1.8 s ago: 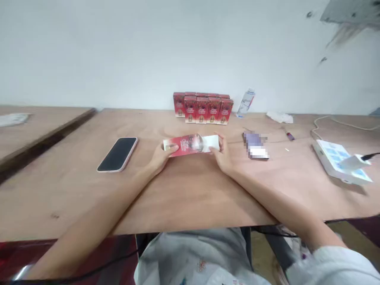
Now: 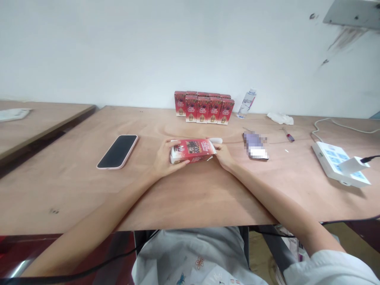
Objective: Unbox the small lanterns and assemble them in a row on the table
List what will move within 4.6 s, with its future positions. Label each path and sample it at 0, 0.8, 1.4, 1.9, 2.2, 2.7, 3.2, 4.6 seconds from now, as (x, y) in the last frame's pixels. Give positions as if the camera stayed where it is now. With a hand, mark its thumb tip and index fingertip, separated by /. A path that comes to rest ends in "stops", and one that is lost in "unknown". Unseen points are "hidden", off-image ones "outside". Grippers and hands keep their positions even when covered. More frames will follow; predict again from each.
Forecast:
red printed lantern box: (192, 150) (182, 145) (174, 141) (175, 146) (170, 145) (171, 151) (168, 148) (167, 148)
right hand: (206, 149)/(204, 149) (239, 124)/(236, 129) (210, 149)/(215, 138) (186, 167)/(195, 150) (191, 165)/(195, 148) (204, 154)/(200, 147) (195, 157)/(195, 153) (193, 167)/(189, 160)

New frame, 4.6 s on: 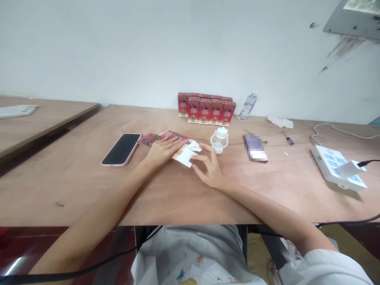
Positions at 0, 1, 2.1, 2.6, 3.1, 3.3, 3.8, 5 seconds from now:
red printed lantern box: (172, 145) (144, 118) stops
small white lantern: (220, 140) (221, 138) (194, 149) (191, 145) (191, 148) (191, 150) (190, 149) (179, 145)
left hand: (178, 151)/(183, 144) (160, 132)/(164, 122) (196, 155)/(190, 146) (192, 150)/(184, 143) (183, 140)/(183, 146) (185, 141)/(184, 149) (185, 142)/(182, 147) (183, 148)/(179, 137)
right hand: (195, 166)/(191, 159) (207, 154)/(203, 145) (207, 147)/(207, 146) (206, 148)/(205, 150) (210, 143)/(211, 147) (206, 145)/(209, 149) (207, 144)/(209, 149) (194, 143)/(192, 143)

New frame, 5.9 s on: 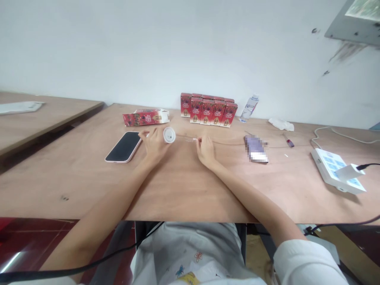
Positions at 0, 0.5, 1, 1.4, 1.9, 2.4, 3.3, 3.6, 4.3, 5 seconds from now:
small white lantern: (168, 135) (176, 141) (178, 143) (179, 144) (179, 141) (179, 137) (183, 132) stops
left hand: (174, 138)/(170, 130) (179, 143)/(179, 133) (184, 143)/(184, 136) (184, 144)/(183, 139) (183, 141)/(180, 135) (183, 138)/(181, 130) (189, 133)/(190, 128) (190, 132)/(190, 128) (190, 132)/(190, 128) (190, 131)/(188, 125)
right hand: (196, 140)/(195, 143) (193, 135)/(191, 137) (184, 142)/(183, 144) (182, 142)/(184, 145) (188, 139)/(188, 142) (188, 138)/(191, 134) (188, 133)/(187, 135) stops

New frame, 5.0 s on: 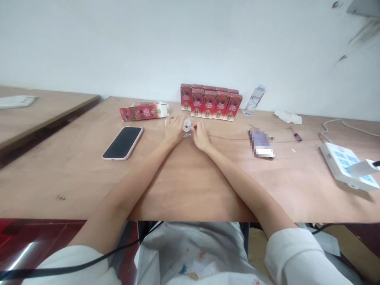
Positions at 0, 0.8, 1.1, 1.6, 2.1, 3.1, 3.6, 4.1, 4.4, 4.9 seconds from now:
small white lantern: (185, 125) (180, 123) (178, 121) (182, 111) (190, 116) stops
red printed lantern box: (197, 103) (197, 103) (197, 103) (197, 103) (197, 103) (197, 103) (197, 100) (201, 137) (191, 143) (194, 144)
left hand: (190, 125)/(188, 119) (187, 124)/(192, 121) (189, 124)/(194, 122) (196, 119)/(199, 121) (199, 119)/(200, 123) (191, 146)/(193, 143) (188, 144)/(191, 142) (191, 135)/(180, 123) (187, 137)/(179, 129) (191, 141)/(180, 126)
right hand: (191, 128)/(191, 129) (191, 132)/(190, 131) (190, 133)/(186, 131) (201, 131)/(198, 125) (201, 139)/(200, 138) (200, 103)/(198, 87) (197, 105)/(196, 90) (214, 139)/(218, 126) (210, 149)/(208, 136) (206, 156)/(210, 141)

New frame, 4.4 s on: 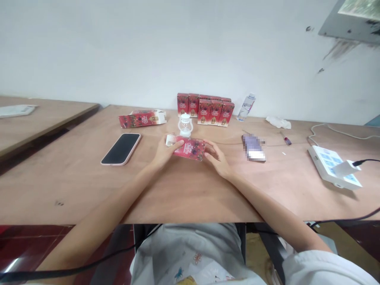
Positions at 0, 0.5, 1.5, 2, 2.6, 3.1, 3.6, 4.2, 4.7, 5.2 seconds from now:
red printed lantern box: (187, 148) (189, 149) (188, 145) (179, 136) (174, 137) (177, 142) (180, 142) (176, 139) (186, 149) (159, 134)
small red lantern: hidden hidden hidden (205, 141) (222, 145) stops
left hand: (183, 142)/(176, 135) (187, 146)/(177, 133) (180, 138)/(174, 134) (174, 136)/(162, 118) (184, 149)/(172, 131) (185, 152)/(191, 143) (185, 152)/(190, 142) (189, 155)/(196, 155) (193, 161)/(200, 150) (170, 138)/(173, 131)
right hand: (205, 153)/(203, 141) (201, 160)/(205, 146) (206, 151)/(205, 153) (218, 142)/(216, 142) (231, 133)/(230, 133) (200, 158)/(197, 151) (202, 156)/(201, 156) (204, 152)/(193, 159) (214, 144)/(206, 157) (217, 144)/(205, 151)

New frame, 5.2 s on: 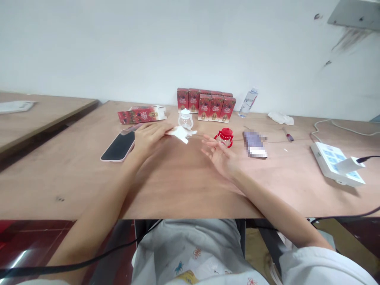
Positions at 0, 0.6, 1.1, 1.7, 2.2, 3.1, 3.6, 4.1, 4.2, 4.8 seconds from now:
red printed lantern box: (158, 130) (142, 114) (144, 115) (143, 118) stops
small red lantern: (224, 139) (224, 139) (223, 140) (201, 140) (189, 139) (180, 137) (183, 146) (185, 150) (185, 150) (176, 141)
thin wire lantern handle: hidden hidden hidden (223, 137) (214, 141) (212, 140) (205, 139) hidden hidden hidden
left hand: (170, 134)/(173, 127) (151, 118)/(154, 111) (150, 109)/(146, 97) (195, 146)/(191, 138) (178, 136)/(179, 135) (173, 133)/(168, 132) (191, 151)/(185, 139) (190, 154)/(192, 144) (191, 154)/(193, 145) (184, 145)/(180, 135)
right hand: (218, 140)/(205, 147) (207, 156)/(200, 149) (218, 144)/(217, 131) (219, 142)/(219, 133) (216, 140)/(217, 141) (219, 136)/(220, 140) (202, 139)/(202, 137) (194, 150)/(191, 150) (193, 150)/(192, 151) (206, 136)/(206, 139)

